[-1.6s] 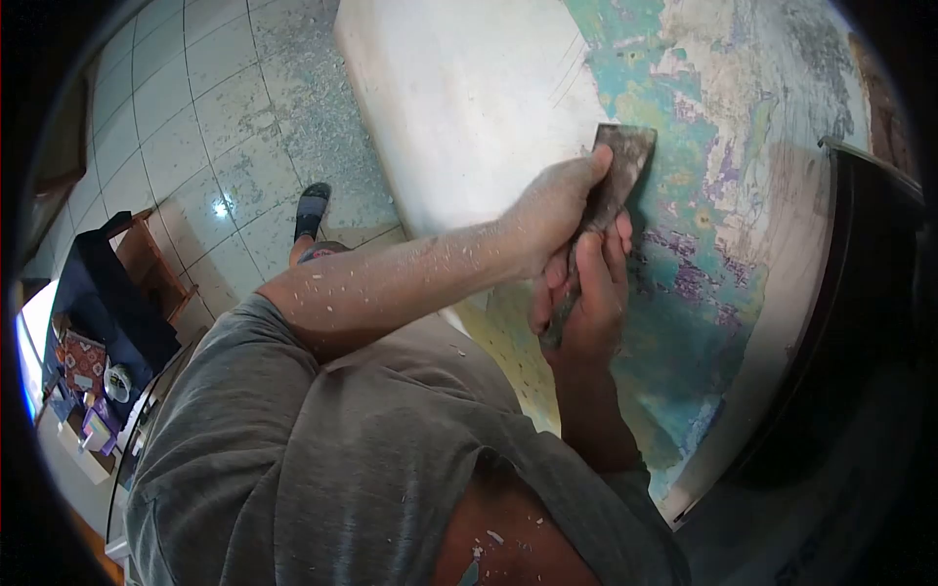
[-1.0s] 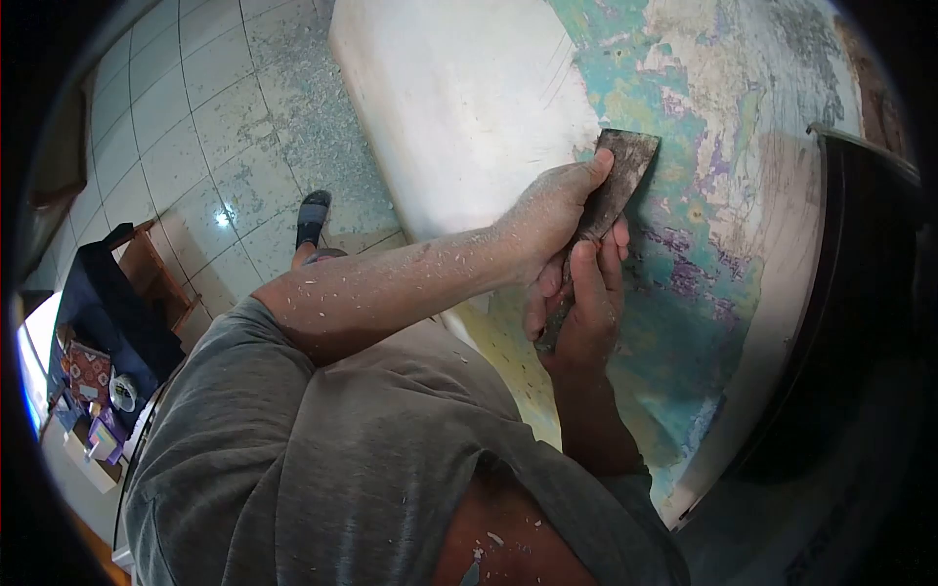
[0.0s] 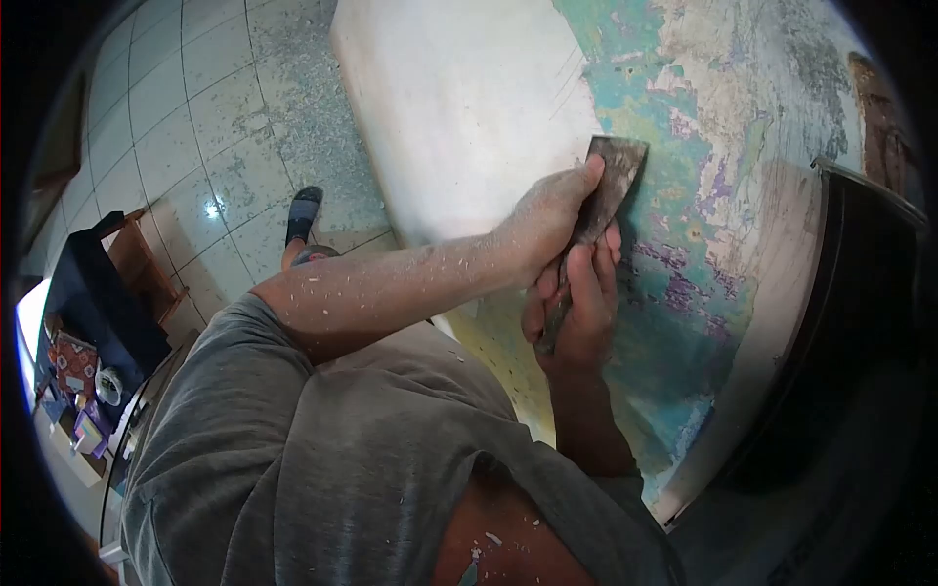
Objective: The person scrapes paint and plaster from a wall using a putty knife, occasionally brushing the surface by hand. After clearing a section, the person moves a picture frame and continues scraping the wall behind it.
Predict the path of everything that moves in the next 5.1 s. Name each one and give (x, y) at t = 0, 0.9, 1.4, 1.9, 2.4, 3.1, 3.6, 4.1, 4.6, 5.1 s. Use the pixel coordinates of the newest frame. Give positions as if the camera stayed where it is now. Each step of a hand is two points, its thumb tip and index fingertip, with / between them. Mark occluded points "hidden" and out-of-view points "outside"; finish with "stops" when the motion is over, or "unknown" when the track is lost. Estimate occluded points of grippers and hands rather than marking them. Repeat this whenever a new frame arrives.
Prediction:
metal putty knife with green handle: (592, 229) (596, 222) (588, 253) (588, 257) (577, 243) (571, 233) (563, 226) (544, 181) (581, 256) (568, 205)
left hand: (600, 173)/(610, 232) (595, 152)/(616, 218) (581, 185)/(610, 246) (589, 190)/(608, 232) (586, 192)/(591, 246) (570, 167)/(591, 219) (555, 146)/(575, 194) (541, 139)/(556, 161) (577, 186)/(611, 233) (570, 150)/(585, 223)
right hand: (582, 246)/(567, 228) (596, 240)/(574, 217) (584, 269)/(567, 247) (584, 271)/(566, 270) (564, 268)/(555, 255) (560, 248)/(541, 241) (551, 231)/(544, 204) (516, 234)/(551, 185) (569, 289)/(580, 237) (559, 235)/(575, 196)

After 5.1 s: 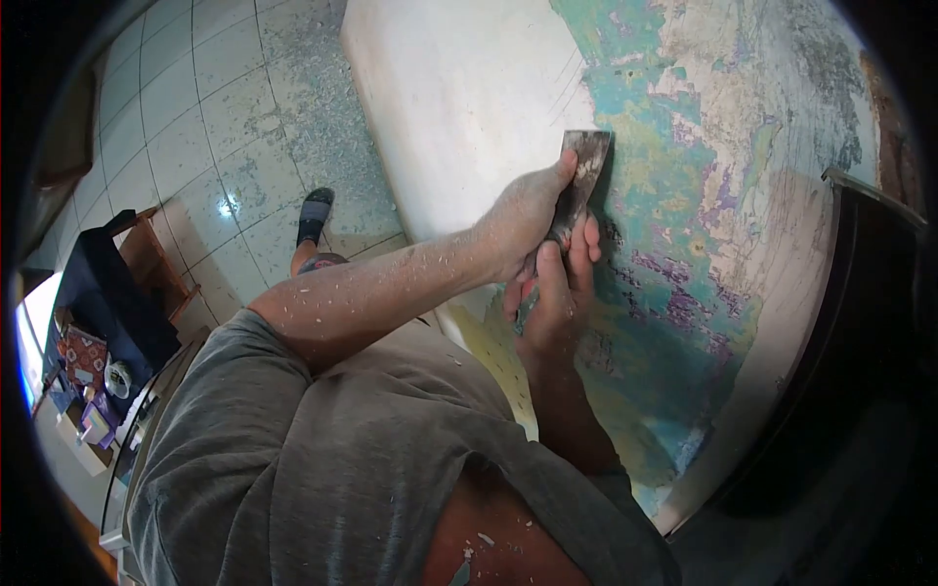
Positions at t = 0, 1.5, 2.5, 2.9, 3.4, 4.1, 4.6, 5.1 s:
metal putty knife with green handle: (567, 217) (575, 236) (574, 278) (574, 251) (596, 264) (587, 223) (588, 247) (581, 210)
left hand: (570, 159)/(585, 236) (584, 169)/(600, 225) (584, 189)/(595, 254) (576, 192)/(599, 269) (584, 173)/(614, 255) (592, 167)/(607, 249) (599, 184)/(611, 250) (587, 159)/(599, 235)
right hand: (556, 248)/(576, 207) (557, 263)/(562, 229) (562, 258)/(570, 220) (566, 274)/(575, 224) (587, 267)/(588, 231) (576, 241)/(577, 216) (558, 274)/(565, 237) (571, 229)/(566, 196)

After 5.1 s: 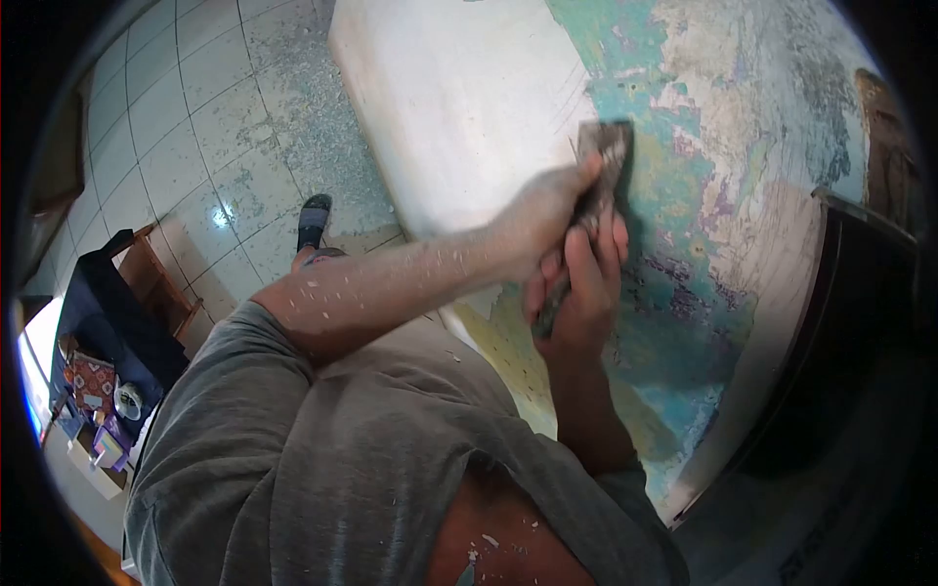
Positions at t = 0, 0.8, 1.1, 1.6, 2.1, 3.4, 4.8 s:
metal putty knife with green handle: (588, 217) (584, 247) (587, 258) (579, 245) (567, 250) (578, 245) (574, 160)
left hand: (591, 167)/(605, 239) (582, 174)/(610, 241) (590, 187)/(611, 254) (576, 188)/(597, 255) (584, 199)/(587, 261) (581, 177)/(598, 243) (581, 106)/(599, 184)
right hand: (580, 237)/(573, 204) (570, 251)/(563, 216) (576, 276)/(579, 235) (568, 256)/(564, 221) (556, 266)/(564, 239) (564, 262)/(549, 243) (575, 170)/(565, 157)

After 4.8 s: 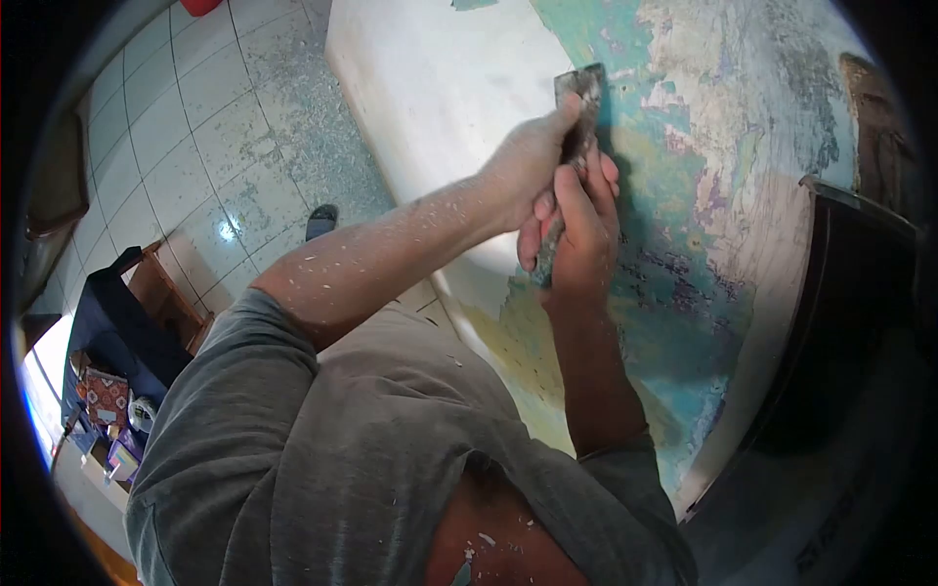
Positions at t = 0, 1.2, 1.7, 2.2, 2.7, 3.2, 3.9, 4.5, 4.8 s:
metal putty knife with green handle: (570, 164) (571, 240) (554, 200) (555, 213) (549, 155) (552, 212) (546, 203) (528, 166) (513, 221)
left hand: (575, 111)/(595, 186) (563, 157)/(588, 210) (563, 145)/(578, 210) (557, 142)/(574, 194) (551, 101)/(572, 158) (567, 136)/(581, 198) (551, 129)/(572, 188) (541, 91)/(554, 153) (530, 122)/(537, 167)
right hand: (571, 174)/(561, 162) (574, 231)/(568, 208) (559, 240)/(535, 205) (551, 218)/(532, 206) (560, 182)/(530, 161) (549, 211)/(538, 193) (542, 210)/(521, 208) (528, 171)/(509, 167) (488, 254)/(522, 204)

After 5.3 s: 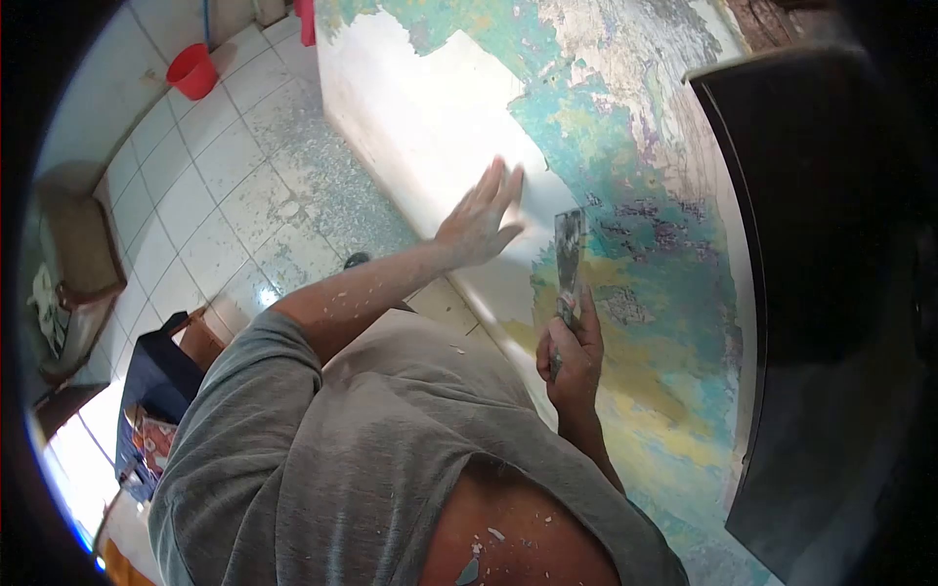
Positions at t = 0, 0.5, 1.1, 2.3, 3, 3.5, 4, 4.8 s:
metal putty knife with green handle: (566, 293) (590, 333) (586, 288) (587, 308) (582, 277) (601, 323) (596, 299) (590, 275)
left hand: (522, 224)/(514, 177) (590, 325)/(579, 273) (607, 297)/(571, 238) (602, 313)/(584, 256) (598, 278)/(572, 222) (609, 313)/(588, 252) (602, 288)/(578, 227) (602, 269)/(567, 215)
right hand: (560, 321)/(565, 292) (594, 353)/(584, 319) (590, 312)/(578, 290) (574, 345)/(568, 323) (577, 305)/(566, 282) (599, 314)/(584, 288) (586, 315)/(576, 284) (568, 315)/(575, 281)

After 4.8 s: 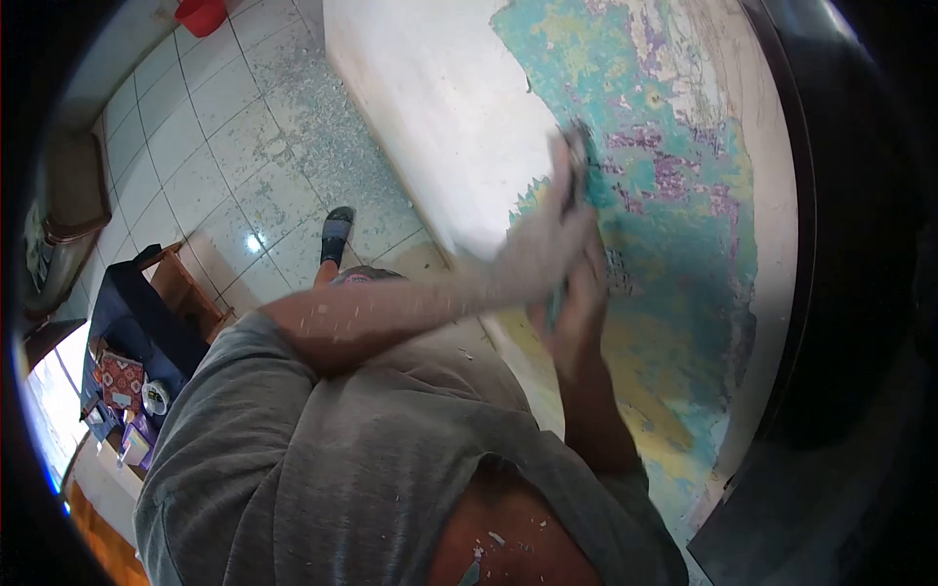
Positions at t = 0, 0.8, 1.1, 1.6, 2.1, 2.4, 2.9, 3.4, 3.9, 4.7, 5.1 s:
metal putty knife with green handle: (567, 217) (547, 196) (547, 195) (545, 224) (546, 182) (557, 218) (540, 173) (508, 137) (507, 147) outside (475, 98)
left hand: (584, 211)/(548, 144) (566, 197)/(536, 139) (567, 199)/(533, 132) (558, 207)/(542, 139) (567, 175)/(532, 119) (565, 200)/(538, 133) (558, 138)/(513, 109) (530, 105)/(511, 99) (525, 106)/(505, 84) outside (474, 71)/(464, 61)
right hand: (532, 263)/(546, 222) (554, 220)/(536, 189) (547, 233)/(536, 200) (528, 250)/(527, 213) (545, 208)/(545, 168) (547, 233)/(543, 192) (542, 184)/(535, 150) (504, 161)/(512, 124) (493, 142)/(503, 107) outside (470, 113)/(478, 89)

